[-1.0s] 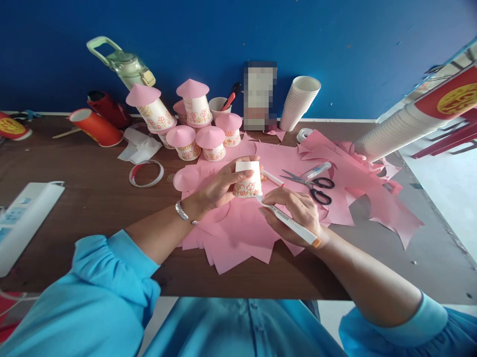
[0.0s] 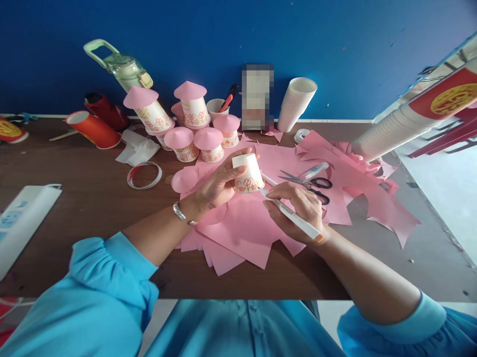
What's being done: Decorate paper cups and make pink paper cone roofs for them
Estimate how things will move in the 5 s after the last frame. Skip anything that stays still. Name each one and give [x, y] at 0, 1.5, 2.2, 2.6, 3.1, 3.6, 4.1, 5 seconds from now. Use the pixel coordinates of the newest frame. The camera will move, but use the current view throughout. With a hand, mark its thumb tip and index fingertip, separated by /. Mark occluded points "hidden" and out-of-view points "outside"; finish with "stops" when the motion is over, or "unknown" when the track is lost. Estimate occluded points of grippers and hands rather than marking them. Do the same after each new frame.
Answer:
white paper cup with floral drawings: [247, 174] [252, 166] [253, 167] [254, 171] [254, 169] [257, 167] [255, 166] [250, 166]
white marker with orange end: [294, 217] [298, 208] [288, 196] [283, 202] [291, 188] [289, 191] [290, 192] [319, 186]
left hand: [246, 166]/[254, 153] [258, 184]/[266, 167] [255, 185]/[264, 170] [264, 196]/[273, 164] [260, 194]/[268, 172] [258, 186]/[265, 166] [258, 186]/[265, 169] [254, 183]/[264, 175]
right hand: [268, 198]/[268, 201] [275, 192]/[275, 187] [272, 186]/[268, 185] [270, 189]/[265, 190] [270, 184]/[272, 177] [270, 186]/[269, 183] [268, 187]/[267, 179] [304, 176]/[293, 161]

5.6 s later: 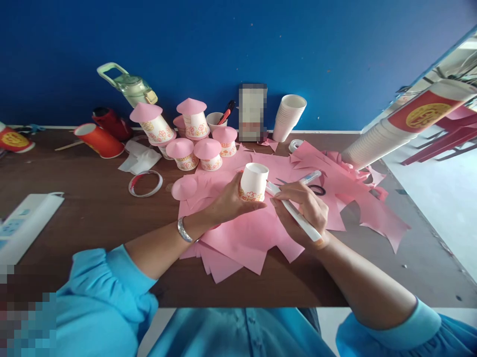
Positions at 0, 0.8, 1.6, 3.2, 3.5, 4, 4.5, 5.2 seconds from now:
white marker with orange end: [297, 216] [280, 217] [283, 214] [288, 211] [285, 217] [278, 220] [274, 220] [273, 219]
left hand: [270, 203]/[257, 181] [269, 207]/[256, 184] [269, 205]/[257, 183] [263, 200]/[261, 193] [267, 201]/[263, 190] [266, 204]/[254, 186] [270, 203]/[254, 186] [265, 204]/[255, 181]
right hand: [275, 197]/[272, 197] [268, 204]/[263, 202] [272, 202]/[267, 202] [276, 199]/[272, 204] [271, 204]/[268, 207] [267, 207]/[261, 204] [265, 209]/[258, 209] [266, 208]/[259, 210]

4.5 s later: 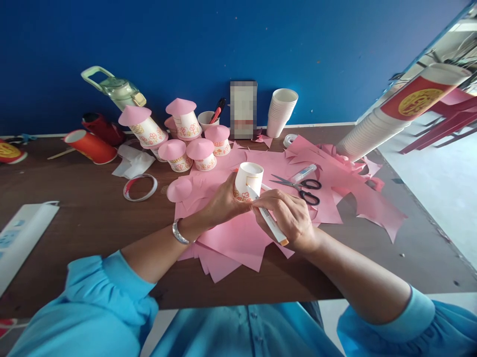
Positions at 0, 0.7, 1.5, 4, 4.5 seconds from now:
white marker with orange end: [268, 217] [267, 217] [275, 209] [275, 208] [277, 204]
right hand: [260, 207]/[251, 208] [260, 206]/[252, 208] [265, 199]/[260, 199] [266, 201]/[259, 198] [267, 196]/[262, 194]

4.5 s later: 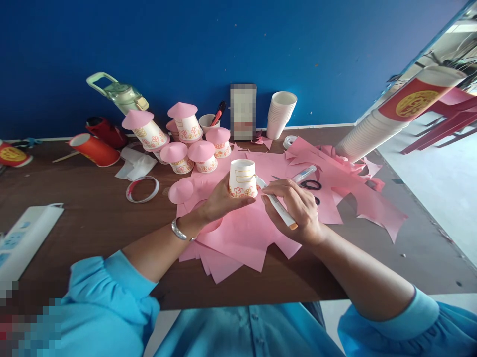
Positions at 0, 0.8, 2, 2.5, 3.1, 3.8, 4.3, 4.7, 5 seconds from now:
white marker with orange end: [277, 204] [279, 209] [281, 212] [284, 183] [277, 188] [284, 212] [276, 210] [274, 211] [273, 215]
left hand: [258, 199]/[252, 183] [259, 202]/[254, 184] [256, 195]/[252, 179] [247, 189]/[253, 173] [251, 189]/[252, 172] [248, 191]/[253, 180] [256, 197]/[258, 188] [259, 198]/[259, 187] [258, 197]/[263, 190]
right hand: [267, 196]/[262, 195] [268, 199]/[263, 199] [268, 201]/[263, 201] [264, 188]/[264, 176] [260, 195]/[256, 183] [269, 202]/[262, 194] [266, 203]/[259, 197] [264, 203]/[259, 198] [263, 205]/[257, 204]

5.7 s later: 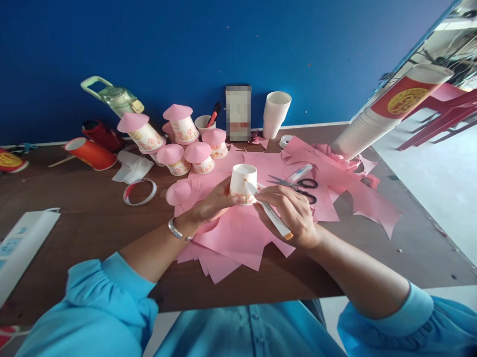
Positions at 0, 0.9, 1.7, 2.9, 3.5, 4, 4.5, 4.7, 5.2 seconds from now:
white marker with orange end: [270, 211] [278, 201] [270, 212] [277, 206] [276, 206] [275, 205] [274, 210] [274, 212] [263, 218]
left hand: [252, 200]/[258, 190] [244, 197]/[251, 189] [251, 198]/[254, 185] [239, 193]/[249, 184] [243, 195]/[249, 188] [243, 196]/[246, 191] [244, 194]/[248, 190] [243, 193]/[247, 189] [251, 195]/[252, 183]
right hand: [260, 203]/[254, 199] [268, 194]/[263, 191] [260, 204]/[253, 199] [266, 197]/[262, 196] [264, 197]/[260, 195] [264, 197]/[259, 195] [263, 199]/[258, 201] [263, 201]/[256, 201] [255, 209]/[248, 208]

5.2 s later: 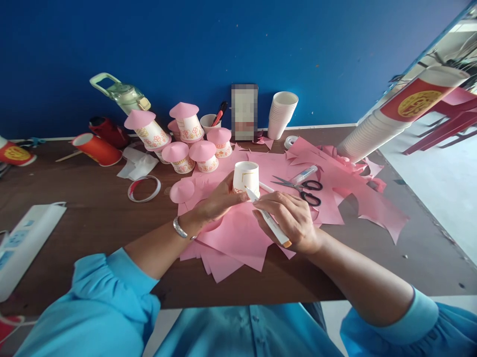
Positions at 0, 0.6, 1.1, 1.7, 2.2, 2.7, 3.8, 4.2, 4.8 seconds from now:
white marker with orange end: [268, 218] [267, 216] [269, 215] [275, 209] [276, 206] [278, 209] [274, 217] [268, 215] [276, 208]
right hand: [260, 209]/[254, 208] [259, 209]/[251, 204] [261, 207]/[254, 205] [266, 200]/[261, 199] [266, 199]/[262, 197] [268, 200]/[262, 198] [263, 206]/[255, 203] [262, 211]/[249, 201] [266, 200]/[260, 197]

